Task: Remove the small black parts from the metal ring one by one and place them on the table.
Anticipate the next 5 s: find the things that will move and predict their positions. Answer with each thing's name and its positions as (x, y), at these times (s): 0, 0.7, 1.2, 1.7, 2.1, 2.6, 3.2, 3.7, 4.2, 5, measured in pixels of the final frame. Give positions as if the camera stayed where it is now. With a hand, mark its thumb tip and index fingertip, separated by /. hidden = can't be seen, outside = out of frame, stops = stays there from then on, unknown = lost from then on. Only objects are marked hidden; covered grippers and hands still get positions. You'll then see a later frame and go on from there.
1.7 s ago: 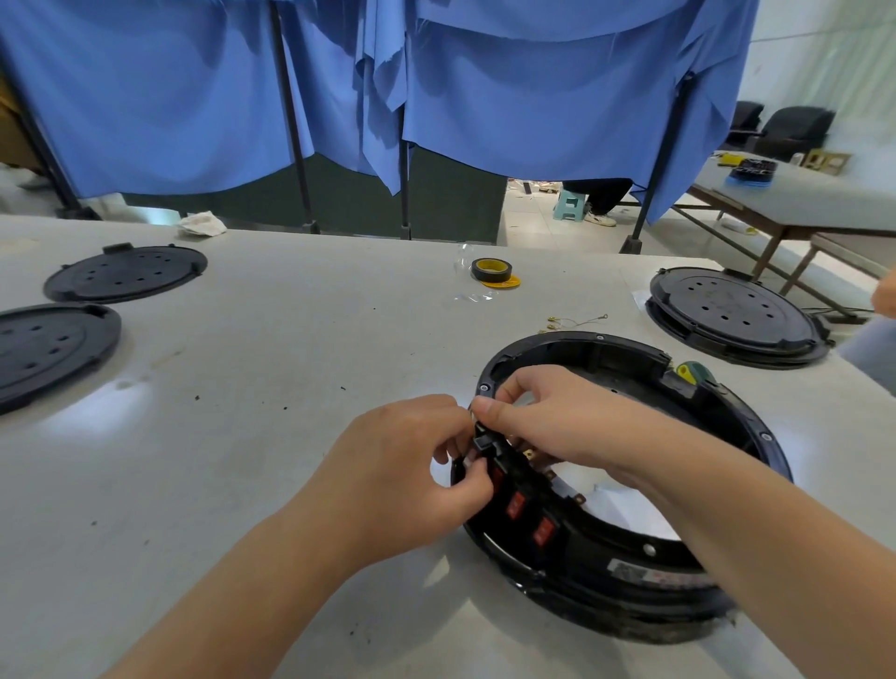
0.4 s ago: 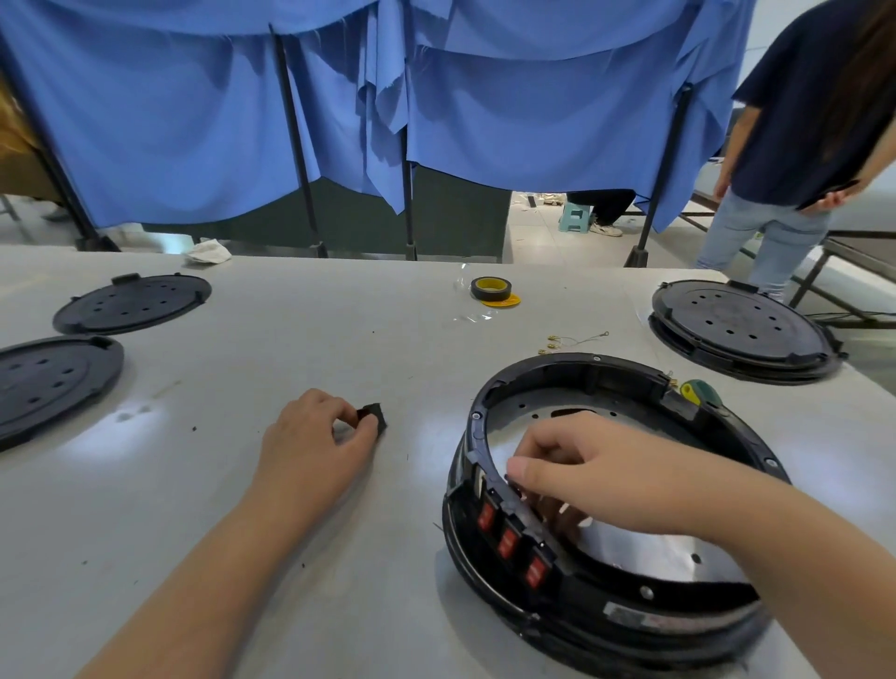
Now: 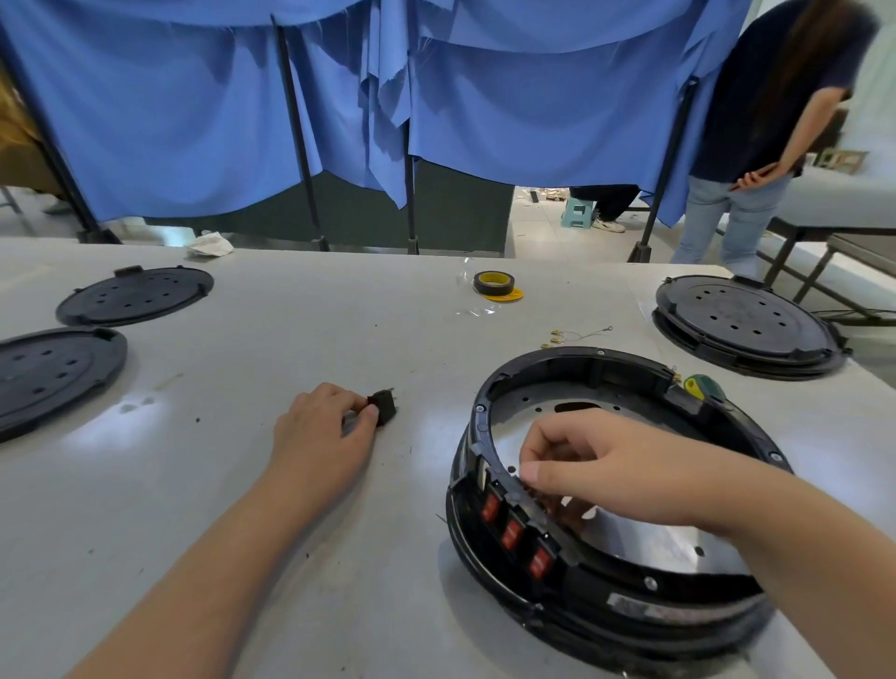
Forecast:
left hand: (369, 401)/(370, 410) (492, 463)/(490, 446) (508, 508)/(490, 477) (507, 509)/(494, 484) (501, 523)/(484, 495) (494, 525)/(480, 499) (492, 527)/(477, 508) (496, 520)/(473, 519) (493, 514)/(460, 513) (496, 513)/(460, 509)
right hand: (512, 468)/(525, 487) (513, 465)/(526, 485) (512, 472)/(524, 492) (506, 475)/(516, 493) (483, 448)/(489, 474) (458, 412)/(478, 459) (460, 411)/(484, 463) (491, 463)/(500, 487) (510, 477)/(497, 482) (491, 464)/(489, 481)

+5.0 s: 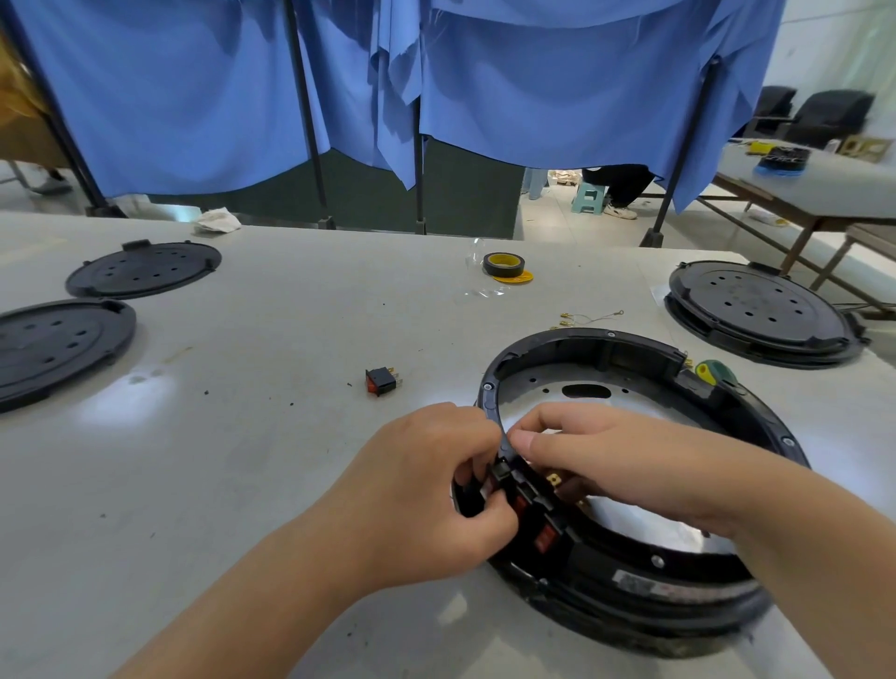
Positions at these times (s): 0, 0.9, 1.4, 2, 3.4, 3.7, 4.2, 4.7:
small black and red switch: (497, 479) (479, 482) (399, 389) hidden (394, 394) stops
small black and red switch: (522, 505) (522, 505) (522, 505) (522, 505) (508, 478) stops
left hand: (504, 489)/(468, 484) (483, 493)/(458, 491) (400, 397)/(395, 408) (408, 390)/(403, 387) (518, 486)/(484, 481) (517, 486)/(483, 478) (514, 484)/(482, 482) (511, 481)/(490, 482)
right hand: (500, 442)/(497, 458) (495, 454)/(497, 459) (499, 451)/(499, 461) (493, 449)/(497, 467) (523, 451)/(533, 478) (519, 452)/(533, 474) (508, 433)/(523, 460) (496, 432)/(503, 445)

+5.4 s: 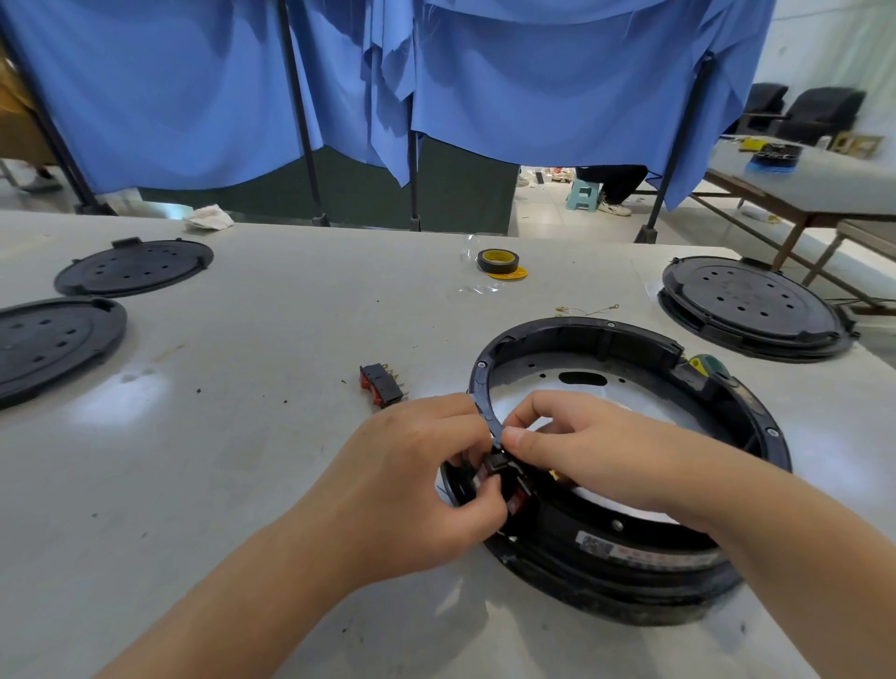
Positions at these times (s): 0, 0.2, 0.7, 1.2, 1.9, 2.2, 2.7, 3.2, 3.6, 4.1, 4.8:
small black and red switch: (496, 469) (487, 466) (386, 387) (367, 400) (361, 410) stops
small black and red switch: (517, 498) (517, 498) (517, 498) (517, 498) (523, 496) (520, 496) (519, 491) (515, 492) (512, 493) (457, 457) (342, 387)
left hand: (496, 476)/(474, 480) (484, 476)/(465, 479) (387, 383)/(370, 403) (361, 369)/(355, 383) (532, 511)/(492, 496) (535, 522)/(494, 504) (537, 516)/(495, 504) (532, 517)/(492, 501) (519, 514)/(489, 507) (450, 476)/(437, 467) (350, 366)/(345, 384)
right hand: (487, 432)/(493, 444) (487, 435)/(497, 457) (515, 464)/(518, 466) (521, 466)/(530, 478) (547, 471)/(555, 485) (540, 473)/(544, 485) (517, 455)/(525, 475) (504, 459)/(516, 448) (504, 463)/(518, 455) (498, 480)/(515, 487) (497, 506)/(511, 492)

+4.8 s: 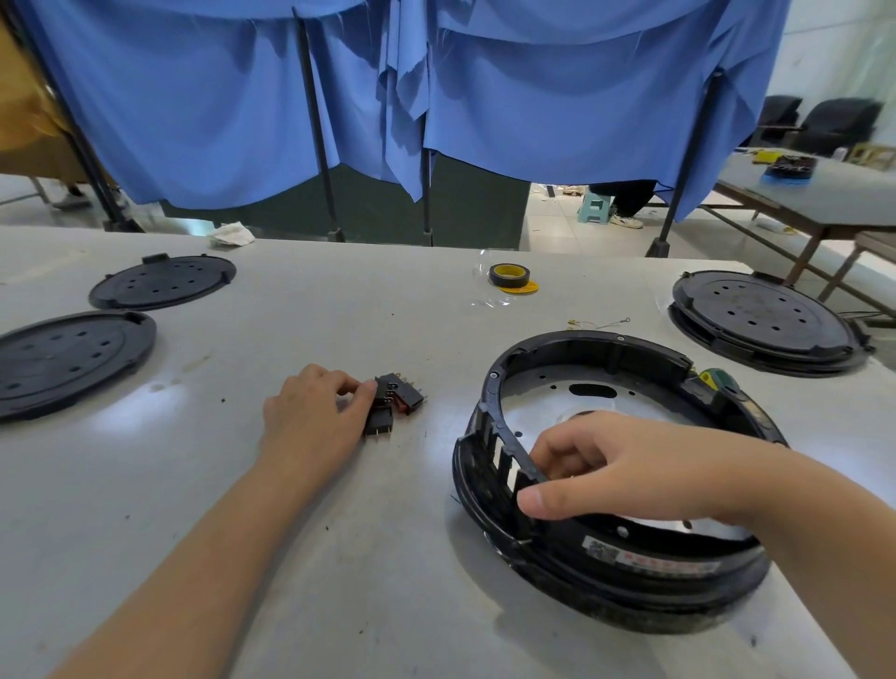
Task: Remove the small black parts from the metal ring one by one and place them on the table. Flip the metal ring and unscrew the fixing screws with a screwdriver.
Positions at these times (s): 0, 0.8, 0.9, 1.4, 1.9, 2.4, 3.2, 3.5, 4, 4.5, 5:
black ring housing with metal plate: (620, 477) (633, 471) (624, 471) (614, 424) (597, 323) (575, 444) (566, 444) (567, 444) (576, 444) (582, 441) (582, 441)
green and yellow screwdriver: (718, 381) (718, 381) (718, 381) (718, 381) (718, 381) (718, 381) (718, 381) (746, 442) (773, 297) (566, 330) (551, 350)
left hand: (366, 378)/(361, 395) (618, 536)/(593, 405) (649, 593)/(614, 441) (562, 430)/(587, 335) (491, 313)/(487, 217) (476, 349)/(482, 372) (472, 349)/(485, 359) (501, 335)/(507, 298) (478, 363)/(503, 327) (470, 379)/(529, 389) (457, 432)/(513, 439)
right hand: (508, 513)/(522, 501) (657, 562)/(706, 564) (651, 535)/(691, 553) (639, 352)/(641, 385) (680, 344)/(755, 216) (736, 332)/(731, 342) (744, 359)/(743, 376) (706, 412)/(738, 423) (740, 210)/(762, 223) (575, 260)/(585, 238) (548, 283)/(561, 253)

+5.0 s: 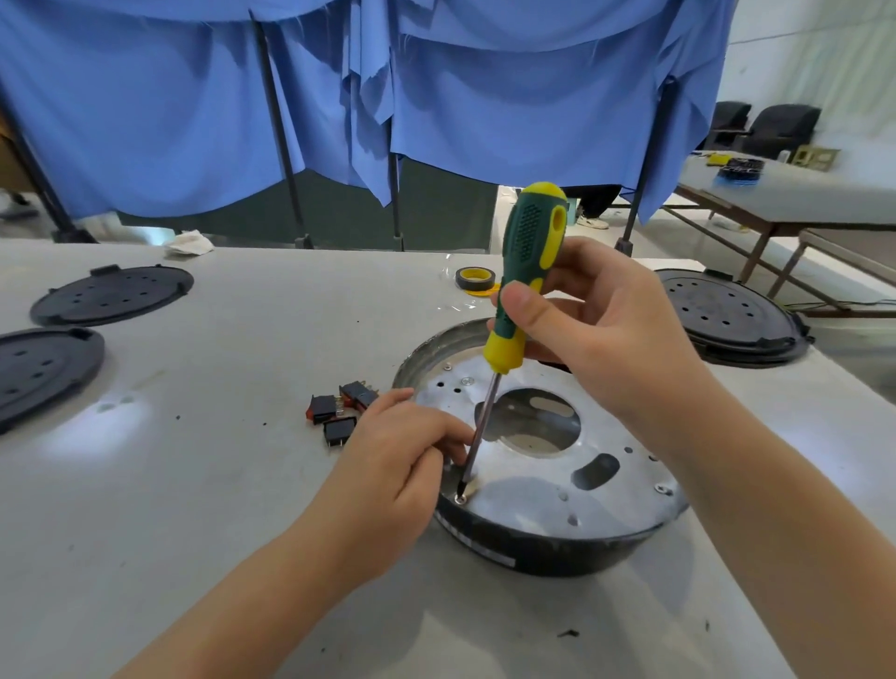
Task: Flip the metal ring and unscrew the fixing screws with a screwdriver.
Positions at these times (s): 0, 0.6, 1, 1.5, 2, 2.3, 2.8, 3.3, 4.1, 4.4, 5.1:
green and yellow screwdriver: (504, 353) (482, 362) (465, 363) (482, 344) (466, 353) (462, 350) (460, 351) (471, 347) (476, 348) (467, 349) (465, 348)
left hand: (418, 439)/(475, 442) (419, 444)/(477, 448) (422, 443)/(487, 452) (484, 427)/(505, 419) (484, 431)/(502, 419) (485, 435)/(500, 419) (497, 441)/(492, 425) (475, 432)/(499, 416) (500, 439)/(496, 424) (492, 450)/(483, 437) (484, 442)/(498, 424)
right hand: (498, 287)/(510, 257) (464, 332)/(501, 285) (458, 340)/(457, 290) (478, 320)/(458, 282) (459, 334)/(450, 282) (456, 328)/(442, 286) (469, 340)/(442, 286) (481, 339)/(448, 290) (464, 362)/(460, 283) (440, 357)/(434, 294) (472, 358)/(442, 296)

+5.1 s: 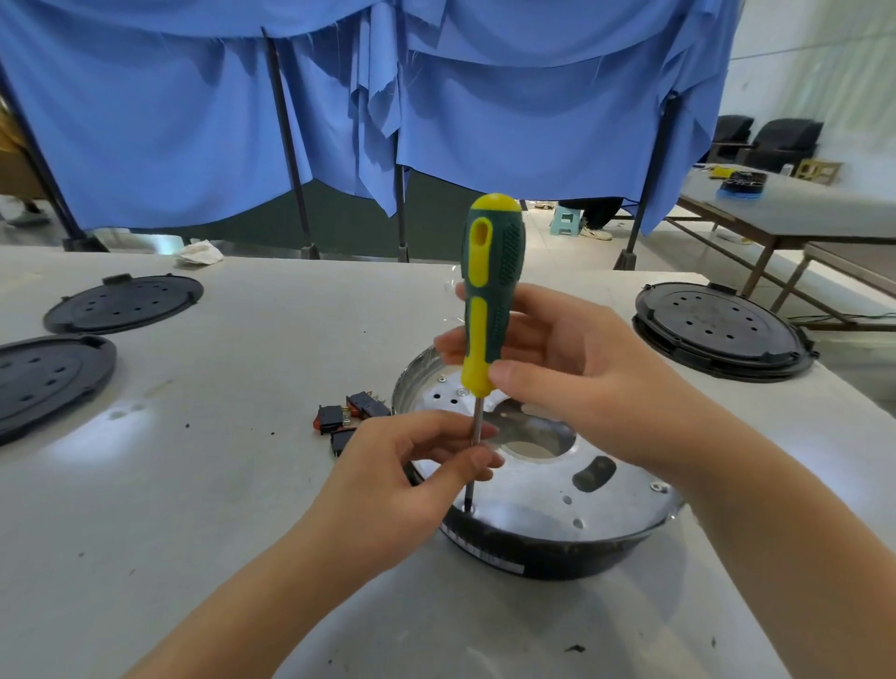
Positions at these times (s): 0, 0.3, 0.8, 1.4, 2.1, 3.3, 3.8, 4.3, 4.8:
green and yellow screwdriver: (480, 370) (479, 370) (489, 370) (472, 367) (504, 368) (479, 366) (485, 366) (522, 345) (521, 354)
left hand: (490, 455)/(505, 438) (493, 451)/(505, 435) (493, 457)/(499, 448) (487, 448)/(501, 441) (498, 466)/(490, 447) (481, 452)/(503, 438) (505, 457)/(485, 453) (479, 470)/(476, 488) (479, 496)/(469, 475)
right hand: (480, 373)/(451, 311) (475, 370)/(452, 315) (467, 380)/(450, 313) (473, 375)/(454, 314) (470, 374)/(455, 298) (478, 368)/(459, 290) (475, 365)/(462, 300) (510, 345)/(505, 281) (502, 356)/(500, 290)

